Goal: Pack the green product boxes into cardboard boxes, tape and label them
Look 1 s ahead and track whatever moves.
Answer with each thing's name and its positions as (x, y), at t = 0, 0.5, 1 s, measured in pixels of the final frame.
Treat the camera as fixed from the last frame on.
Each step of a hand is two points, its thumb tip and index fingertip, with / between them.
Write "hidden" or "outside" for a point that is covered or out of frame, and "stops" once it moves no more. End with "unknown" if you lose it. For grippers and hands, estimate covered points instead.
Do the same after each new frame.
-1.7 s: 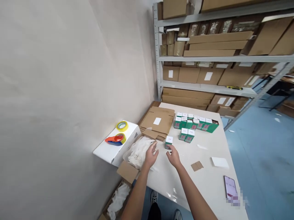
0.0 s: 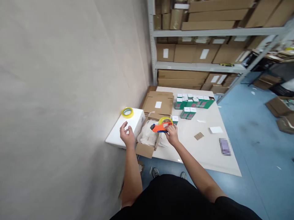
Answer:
orange and blue tape dispenser: (163, 126) (204, 144) (220, 158)
left hand: (129, 127)/(126, 122) (183, 127)/(183, 124) (199, 132)/(199, 129)
right hand: (165, 132)/(163, 130) (207, 149)/(206, 148) (220, 161)/(219, 159)

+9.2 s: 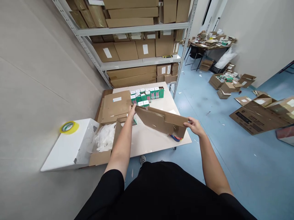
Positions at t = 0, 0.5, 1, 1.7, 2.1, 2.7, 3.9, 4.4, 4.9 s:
brown cardboard box with white label: (161, 122) (147, 125) (145, 129) (149, 128) stops
right hand: (184, 123)/(183, 120) (170, 117)/(168, 113) (161, 117)/(166, 109) (163, 116)/(166, 111) (166, 128)/(168, 118) (165, 127)/(171, 118) (170, 126)/(172, 118) unknown

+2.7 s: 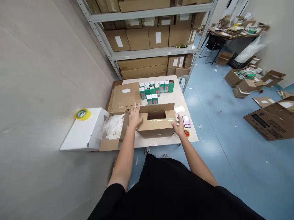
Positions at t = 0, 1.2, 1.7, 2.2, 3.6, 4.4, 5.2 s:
orange and blue tape dispenser: (187, 133) hidden hidden (184, 130) (160, 117) (160, 119) (148, 118)
left hand: (145, 117)/(140, 105) (154, 127)/(150, 119) (152, 126)/(150, 119) (154, 127)/(150, 119) (153, 127)/(151, 120) (146, 118)/(148, 118) (131, 118)/(131, 120)

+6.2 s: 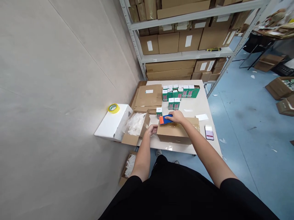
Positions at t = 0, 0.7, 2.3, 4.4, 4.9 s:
orange and blue tape dispenser: (166, 119) (166, 120) (209, 130) (216, 144) (216, 144)
brown cardboard box with white label: (178, 130) (178, 130) (178, 128) (188, 121) (184, 127)
left hand: (159, 124)/(159, 125) (160, 130)/(163, 120) (160, 129)/(162, 117) (171, 120)/(164, 111) (170, 135)/(165, 130)
right hand: (165, 117)/(169, 117) (164, 118)/(170, 118) (200, 128)/(205, 129) (211, 120)/(209, 123) (198, 141)/(198, 138)

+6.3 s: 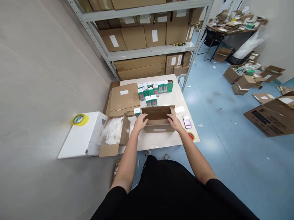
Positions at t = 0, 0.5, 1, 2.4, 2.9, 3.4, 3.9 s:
brown cardboard box with white label: (158, 119) (160, 122) (159, 123) (160, 121) (159, 119) (157, 129) (145, 140)
left hand: (148, 120)/(147, 115) (147, 135)/(140, 121) (150, 136)/(147, 126) (149, 132)/(148, 130) (150, 134)/(148, 131) (150, 147)/(147, 145) (143, 159)/(141, 157)
right hand: (169, 119)/(167, 115) (173, 132)/(177, 117) unknown

